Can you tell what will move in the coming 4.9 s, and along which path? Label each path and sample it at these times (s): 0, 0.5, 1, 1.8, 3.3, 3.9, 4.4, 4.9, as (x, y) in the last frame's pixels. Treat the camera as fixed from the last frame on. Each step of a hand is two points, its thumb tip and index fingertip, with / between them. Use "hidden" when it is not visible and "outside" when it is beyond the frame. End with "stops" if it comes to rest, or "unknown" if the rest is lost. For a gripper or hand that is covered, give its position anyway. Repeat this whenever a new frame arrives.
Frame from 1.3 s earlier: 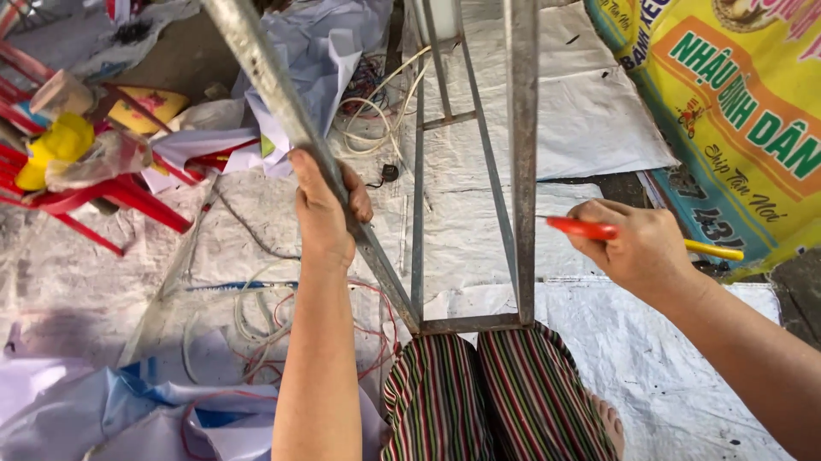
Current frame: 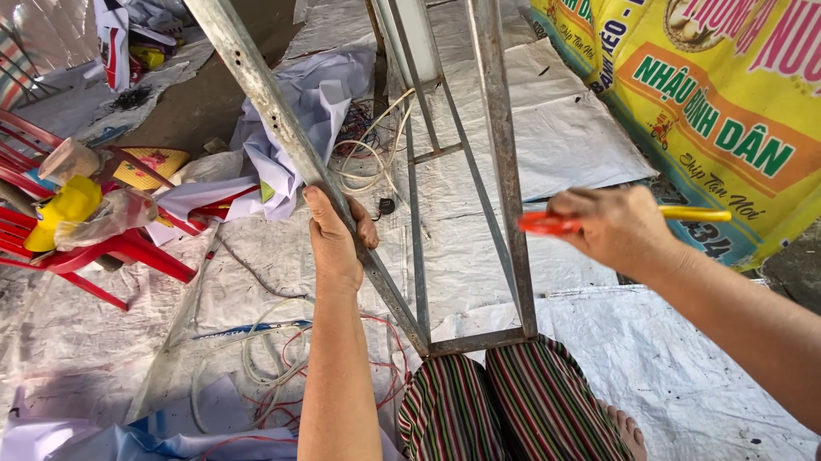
red and yellow handled scissors: (616, 219) (613, 219) (608, 143) (602, 248) (609, 285) (616, 301) (613, 322) (610, 326)
grey metal tube frame: (430, 192) (426, 190) (424, 189) (425, 191) (431, 209) (440, 222) (439, 230) (440, 237)
right hand: (544, 224)/(562, 220) (544, 223)/(559, 217) (520, 148)/(552, 148) (541, 259)/(561, 260) (548, 284)/(562, 283) (558, 306)/(563, 295) (555, 325)/(572, 321) (553, 332)/(565, 323)

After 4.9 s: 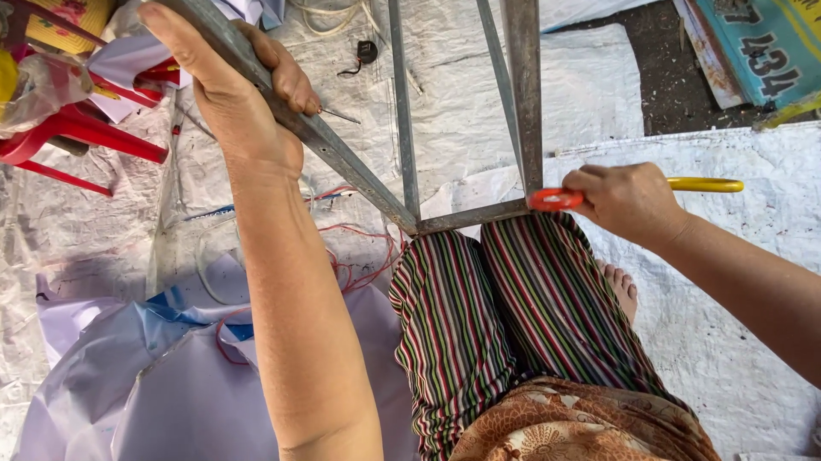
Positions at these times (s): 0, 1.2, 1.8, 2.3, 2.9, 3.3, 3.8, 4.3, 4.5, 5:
red and yellow handled scissors: (626, 192) (616, 205) (624, 194) (622, 204) (626, 198) (625, 199) (625, 201) (625, 192) (619, 196) (623, 185)

